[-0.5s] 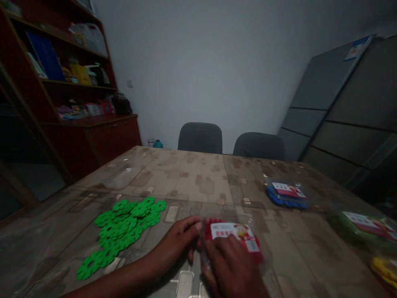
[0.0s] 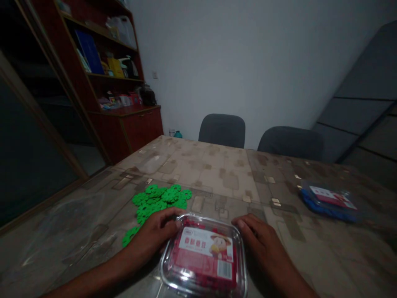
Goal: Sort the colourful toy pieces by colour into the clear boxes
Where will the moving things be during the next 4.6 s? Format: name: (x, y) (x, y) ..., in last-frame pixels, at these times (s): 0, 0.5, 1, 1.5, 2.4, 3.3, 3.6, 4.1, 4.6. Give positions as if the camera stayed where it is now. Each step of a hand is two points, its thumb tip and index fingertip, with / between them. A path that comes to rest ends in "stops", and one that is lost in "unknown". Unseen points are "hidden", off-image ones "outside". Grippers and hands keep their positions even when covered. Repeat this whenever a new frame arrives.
clear plastic box for red pieces: (203, 258) (205, 259) (215, 256) (214, 257) (211, 256) (211, 257) (210, 256) (211, 254) (209, 251)
clear lid with red label: (204, 251) (206, 252) (215, 248) (214, 251) (211, 251) (211, 251) (211, 250) (212, 249) (212, 242)
bunch of red toy pieces: (203, 262) (205, 263) (214, 260) (213, 261) (210, 262) (210, 263) (209, 262) (210, 259) (207, 256)
left hand: (188, 221)/(190, 220) (185, 220)/(189, 214) (189, 225)/(194, 217) (190, 228)/(193, 218) (189, 223)/(185, 225) (189, 226)/(192, 220) (192, 224)/(192, 219) (194, 220)/(194, 218) (206, 201)/(201, 206)
right hand: (239, 219)/(234, 234) (235, 221)/(227, 234) (236, 217)/(228, 224) (231, 217)/(226, 228) (217, 217)/(209, 222) (211, 218)/(211, 223) (209, 218)/(211, 221) (206, 217)/(212, 221) (208, 207)/(215, 217)

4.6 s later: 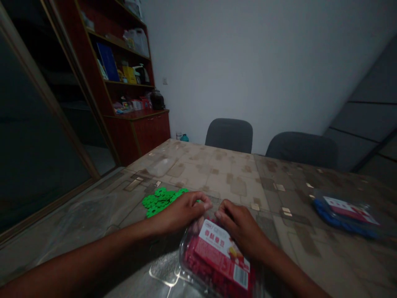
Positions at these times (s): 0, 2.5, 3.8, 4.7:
clear plastic box for red pieces: (218, 259) (205, 248) (147, 179) (151, 175)
clear lid with red label: (221, 251) (80, 229) (88, 226) (88, 226)
bunch of red toy pieces: (216, 264) (208, 245) (152, 184) (152, 210)
left hand: (216, 207)/(209, 212) (96, 229)/(110, 224) (127, 192)/(130, 170) (128, 185)/(129, 163)
right hand: (217, 213)/(223, 225) (225, 219)/(221, 229) (203, 206)/(201, 205) (177, 195)/(172, 192)

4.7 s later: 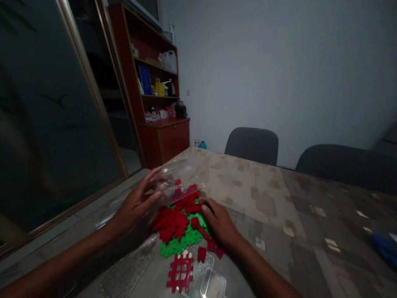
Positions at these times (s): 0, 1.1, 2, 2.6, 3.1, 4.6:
clear plastic box for red pieces: (180, 182) (224, 179) (217, 174) (202, 167) (175, 144) (179, 162)
left hand: (162, 190)/(162, 169) (177, 178)/(178, 174) (197, 171)/(202, 162) (189, 163)/(189, 163) (161, 145)/(163, 145) (213, 209)/(216, 203)
right hand: (202, 205)/(197, 201) (235, 175)/(235, 175) (229, 173)/(229, 173) (219, 166)/(220, 166) (202, 182)/(203, 179) outside

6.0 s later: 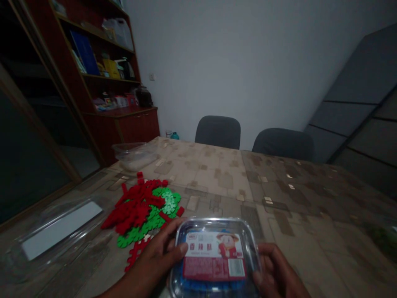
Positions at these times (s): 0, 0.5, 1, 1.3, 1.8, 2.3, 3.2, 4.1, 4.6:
clear plastic box for blue pieces: (214, 263) (216, 267) (218, 265) (220, 271) (211, 270) (210, 271) (211, 273) (207, 272) (205, 268)
clear lid with red and white label: (214, 255) (218, 262) (219, 260) (221, 268) (212, 268) (211, 269) (212, 271) (208, 271) (206, 266)
bunch of blue toy pieces: (214, 270) (215, 271) (217, 269) (218, 273) (208, 273) (207, 275) (208, 276) (205, 275) (203, 271)
left hand: (188, 241)/(192, 221) (194, 250)/(197, 224) (196, 252)/(199, 222) (196, 250)/(200, 237) (200, 252)/(202, 246) (200, 254)/(201, 247) (194, 251)/(200, 241) (195, 250)/(192, 246) (200, 243)/(195, 240)

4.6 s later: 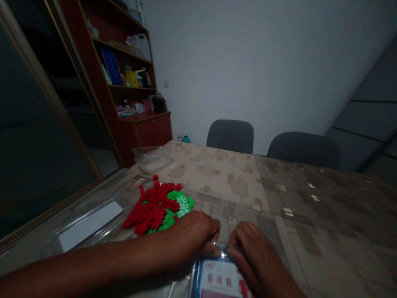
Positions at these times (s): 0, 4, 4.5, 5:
clear plastic box for blue pieces: (221, 281) hidden hidden (225, 259)
clear lid with red and white label: (223, 279) (100, 204) (123, 190) (126, 189)
bunch of blue toy pieces: (219, 284) hidden hidden (226, 262)
left hand: (216, 252)/(210, 249) (71, 212)/(83, 203) (99, 206)/(110, 201) (191, 234)/(192, 234)

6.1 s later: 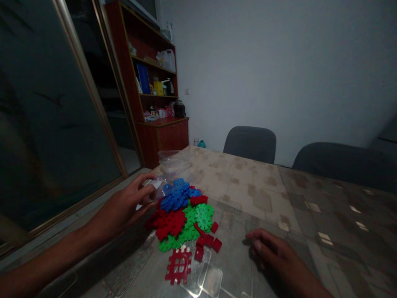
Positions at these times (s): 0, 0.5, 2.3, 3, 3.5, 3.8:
clear plastic box for blue pieces: (169, 190) (190, 186) (221, 179) stops
left hand: (154, 200)/(151, 202) (181, 170)/(175, 171) outside/(313, 279) (223, 253)/(225, 252) (229, 259)/(231, 257) (223, 264)/(226, 257)

